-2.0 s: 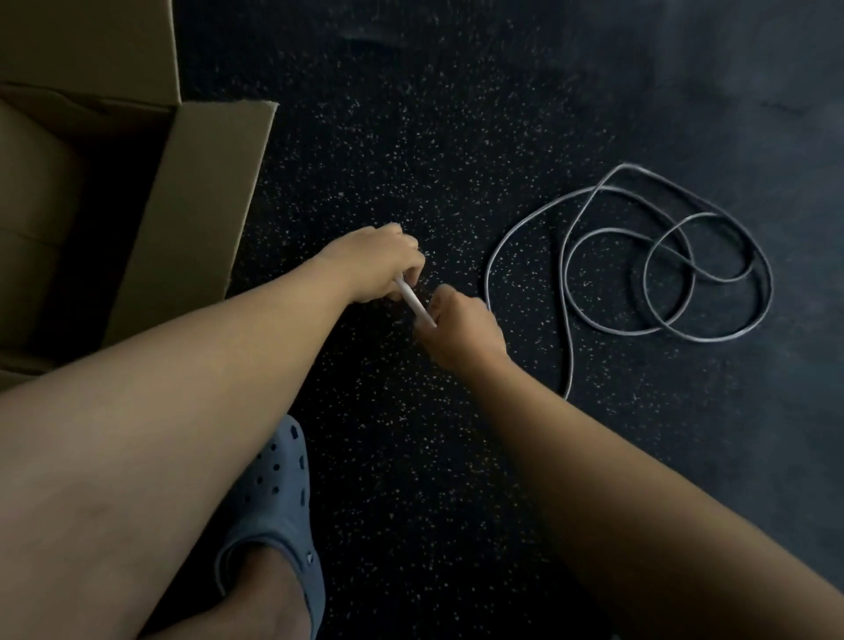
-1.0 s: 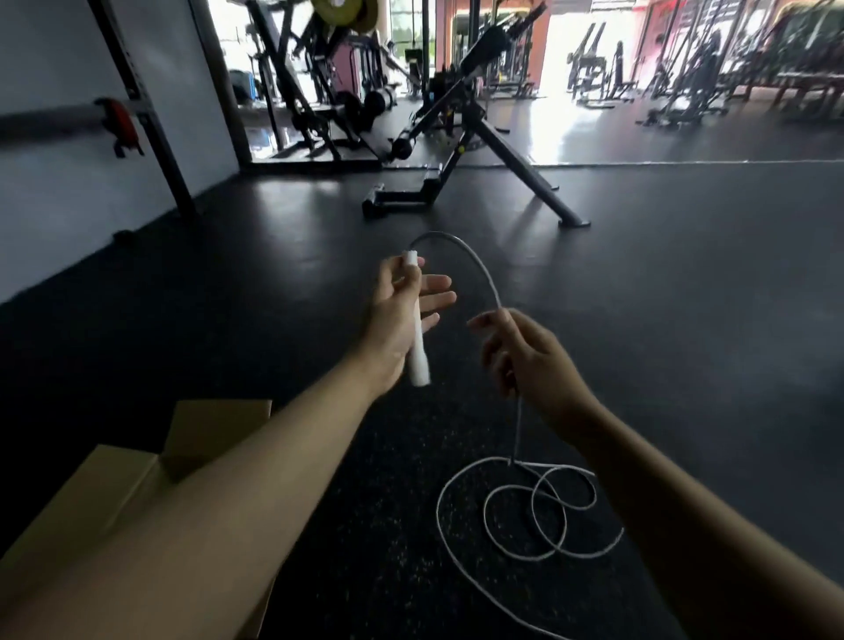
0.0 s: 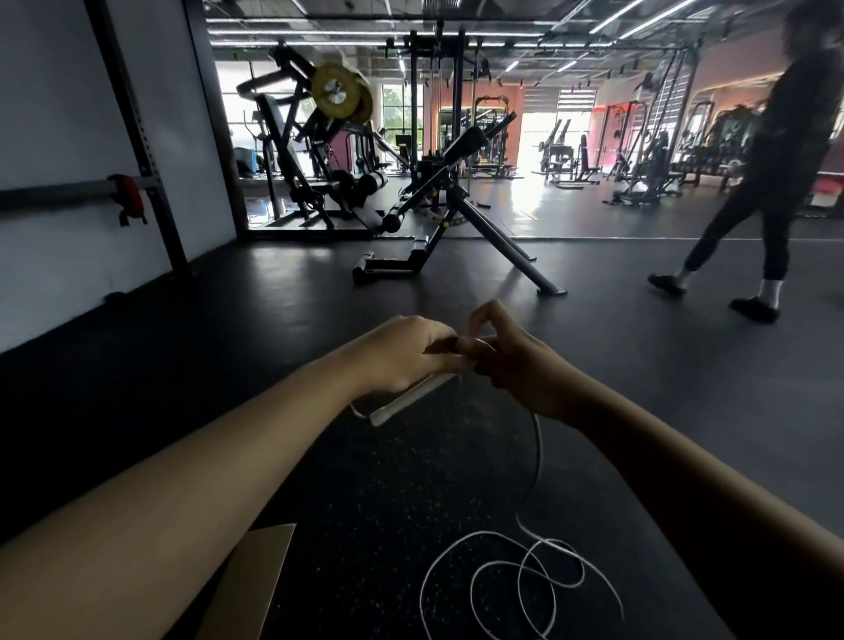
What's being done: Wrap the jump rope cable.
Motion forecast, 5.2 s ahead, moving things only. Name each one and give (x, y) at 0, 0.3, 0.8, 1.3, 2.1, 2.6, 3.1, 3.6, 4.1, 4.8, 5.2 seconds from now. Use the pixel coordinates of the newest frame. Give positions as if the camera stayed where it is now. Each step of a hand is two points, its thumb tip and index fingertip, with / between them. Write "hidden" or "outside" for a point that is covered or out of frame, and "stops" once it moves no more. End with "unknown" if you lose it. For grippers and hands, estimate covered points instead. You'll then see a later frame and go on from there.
grey jump rope with white handle: (414, 395) (434, 362) (436, 295) (463, 372) (456, 317) (458, 283) (436, 312) (450, 331) (453, 233) (454, 253) (427, 314)
left hand: (474, 362)/(465, 362) (439, 297)/(457, 319) (391, 260)/(417, 266) (478, 301)/(486, 307) (441, 244)/(463, 256) (431, 253)/(453, 264) (459, 305)/(464, 213) (484, 310)/(478, 288) (425, 180)/(422, 204) (425, 236)/(396, 225) (506, 290)/(487, 289)
right hand: (459, 340)/(470, 338) (511, 318)/(500, 337) (489, 321)/(468, 357) (486, 317)/(494, 351) (543, 261)/(493, 298) (493, 283)/(490, 307) (474, 286)/(485, 290) (463, 257)/(480, 237) (515, 250)/(474, 289) (501, 237)/(500, 273) (480, 246)/(492, 292)

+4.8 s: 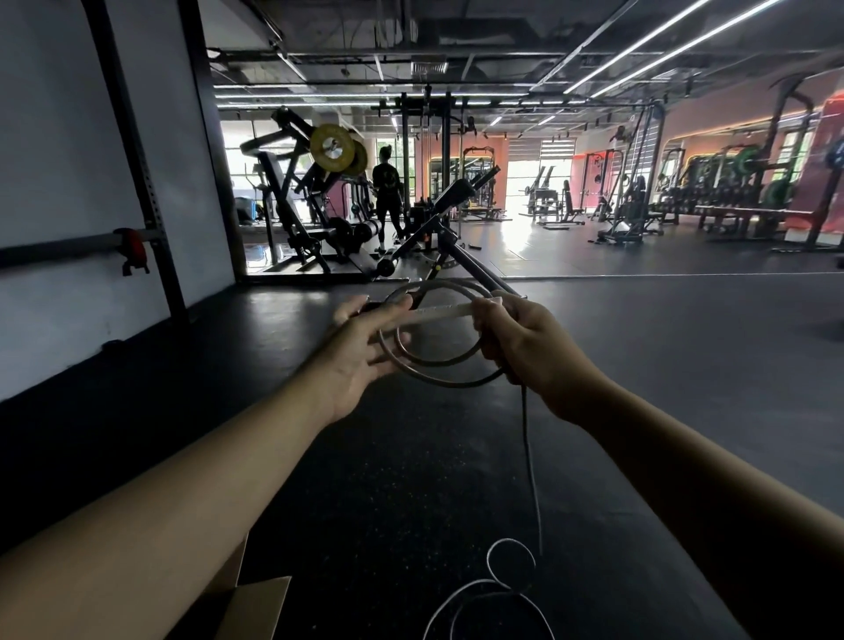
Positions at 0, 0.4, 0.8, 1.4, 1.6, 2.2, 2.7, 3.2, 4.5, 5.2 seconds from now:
grey jump rope with white handle: (438, 314) (415, 369) (423, 356) (427, 280) (425, 292) (428, 358) (444, 268) (424, 243) (447, 246) (417, 269)
left hand: (412, 301)/(387, 289) (482, 348)/(468, 344) (440, 298)/(427, 331) (395, 245)/(423, 253) (408, 268)/(429, 281) (487, 359)/(499, 268) (453, 236)/(445, 236) (395, 217)/(407, 242) (431, 174)/(419, 228) (402, 230)/(421, 254)
right hand: (477, 301)/(478, 332) (459, 310)/(472, 348) (508, 285)/(511, 342) (454, 285)/(444, 310) (462, 290)/(446, 298) (467, 318)/(471, 305) (518, 233)/(492, 277) (481, 235)/(454, 271) (537, 198)/(487, 259) (460, 256)/(459, 272)

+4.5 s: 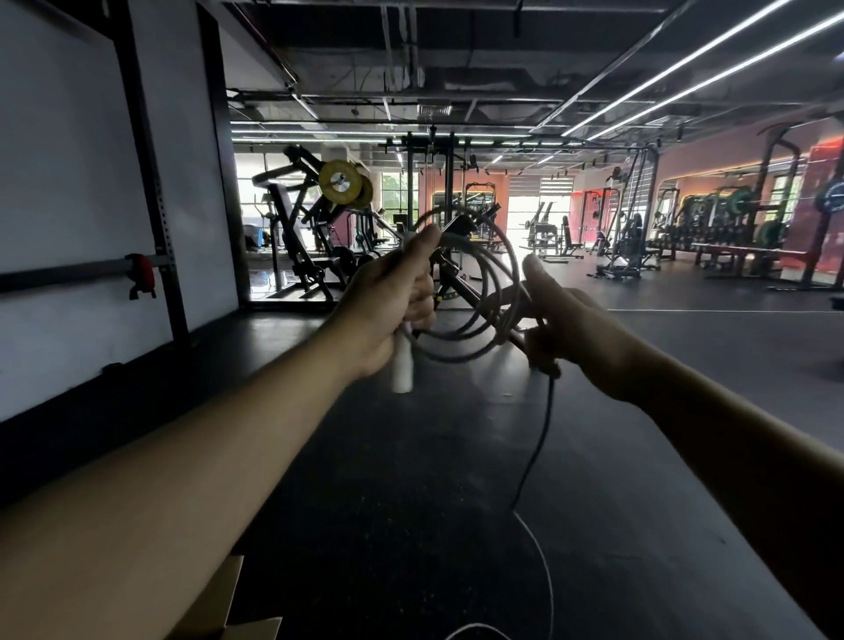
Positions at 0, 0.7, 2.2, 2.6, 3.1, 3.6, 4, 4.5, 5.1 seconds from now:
grey jump rope with white handle: (448, 296) (420, 314) (439, 277) (424, 279) (443, 353) (462, 389) (449, 273) (443, 259) (432, 371)
left hand: (436, 232)/(424, 280) (407, 279)/(424, 300) (415, 227)/(418, 263) (387, 247)/(427, 286) (474, 319)/(458, 277) (506, 303)/(475, 368) (432, 198)/(417, 261) (412, 227)/(429, 260) (483, 366)/(504, 276)
right hand: (530, 257)/(485, 306) (460, 303)/(459, 318) (511, 251)/(476, 311) (475, 262)/(458, 296) (458, 319)/(459, 329) (465, 343)/(467, 316) (534, 258)/(462, 298) (461, 283)/(451, 307) (466, 326)/(475, 322)

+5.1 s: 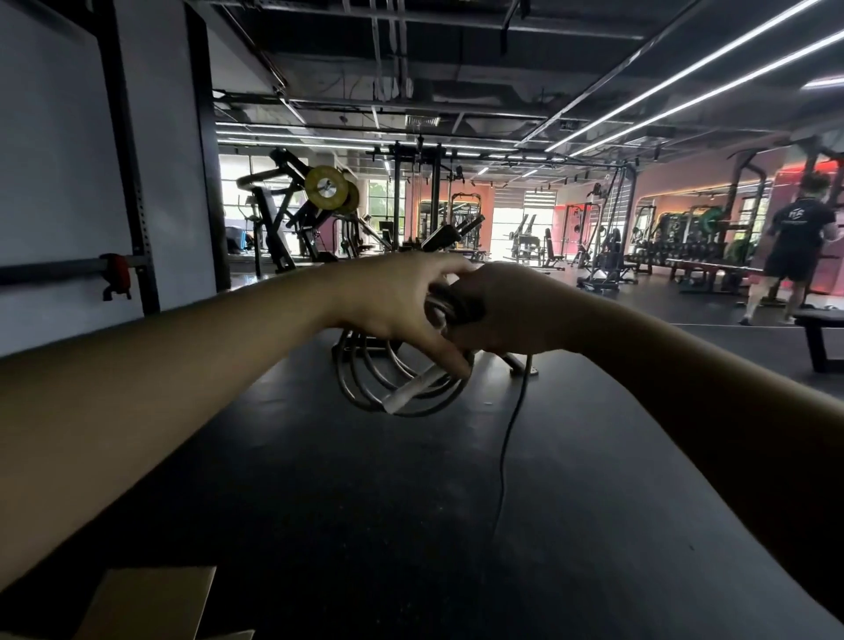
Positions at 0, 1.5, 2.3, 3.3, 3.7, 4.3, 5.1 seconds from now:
grey jump rope with white handle: (411, 380) (424, 284) (421, 383) (412, 277) (397, 352) (428, 420) (418, 282)
left hand: (460, 375)/(483, 289) (400, 250)/(405, 255) (457, 365)/(433, 356) (395, 250)/(426, 274) (409, 301)/(401, 251) (469, 397)/(473, 355) (390, 247)/(393, 266)
right hand: (446, 336)/(454, 332) (453, 285)/(442, 322) (433, 322)/(449, 349) (438, 295)/(421, 315) (440, 328)/(454, 339) (411, 311)/(442, 283) (456, 267)/(442, 302)

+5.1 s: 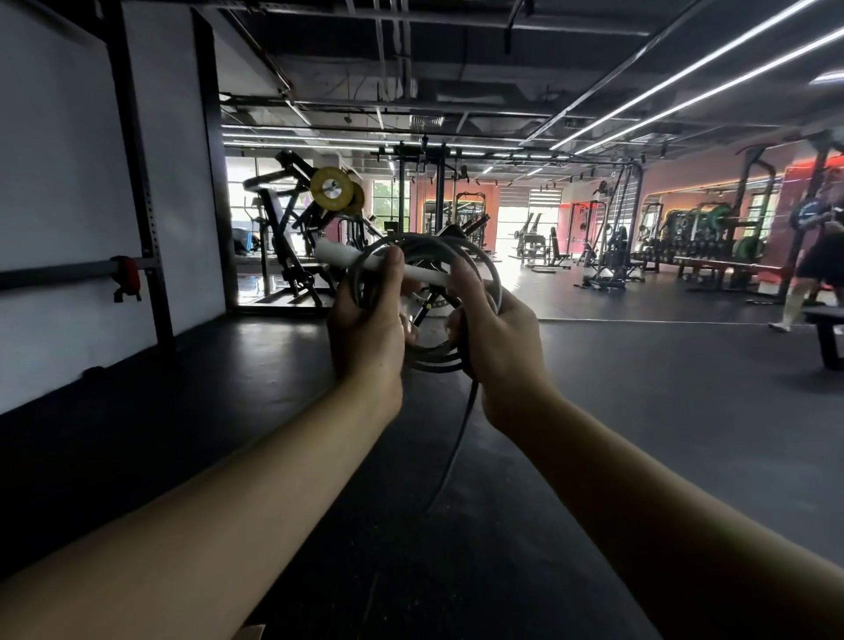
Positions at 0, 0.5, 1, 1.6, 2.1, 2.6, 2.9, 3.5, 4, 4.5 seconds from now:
grey jump rope with white handle: (425, 282) (422, 343) (418, 395) (415, 274) (413, 281) (394, 367) (403, 387) (395, 411) (402, 316) (418, 293)
left hand: (397, 248)/(400, 267) (430, 333)/(425, 271) (462, 362)/(438, 362) (386, 237)/(392, 266) (407, 269)/(422, 294) (450, 362)/(470, 241) (457, 364)/(460, 267) (453, 384)/(458, 342) (413, 269)/(413, 254) (395, 243)/(398, 263)
right hand: (462, 268)/(448, 302) (432, 302)/(440, 310) (446, 319)/(453, 302) (508, 268)/(404, 309) (442, 300)/(443, 314) (428, 313)/(414, 285) (420, 318)/(419, 299) (412, 261)/(426, 265) (479, 264)/(447, 315) (457, 271)/(441, 306)

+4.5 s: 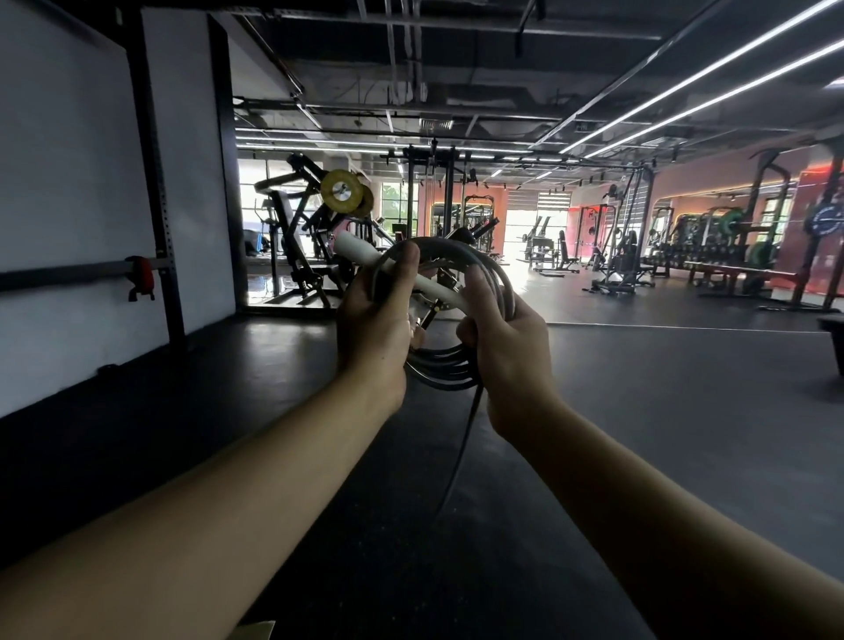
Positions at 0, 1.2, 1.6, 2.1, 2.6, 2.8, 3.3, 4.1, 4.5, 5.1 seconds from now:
grey jump rope with white handle: (435, 297) (429, 285) (409, 274) (419, 272) (417, 336) (412, 359) (436, 378) (442, 284) (440, 323) (453, 398)
left hand: (414, 249)/(416, 267) (425, 238)/(420, 263) (383, 240)/(397, 280) (401, 259)/(418, 282) (421, 299)/(399, 238) (470, 369)/(488, 233) (481, 355)/(483, 332) (430, 229)/(426, 251) (436, 279)/(396, 172) (475, 381)/(475, 375)
right hand: (474, 276)/(457, 309) (532, 246)/(463, 293) (462, 290)/(428, 299) (446, 290)/(439, 315) (464, 328)/(477, 338) (461, 330)/(468, 327) (444, 299)/(473, 264) (458, 273)/(455, 295) (450, 301)/(454, 303) (447, 352)/(446, 322)

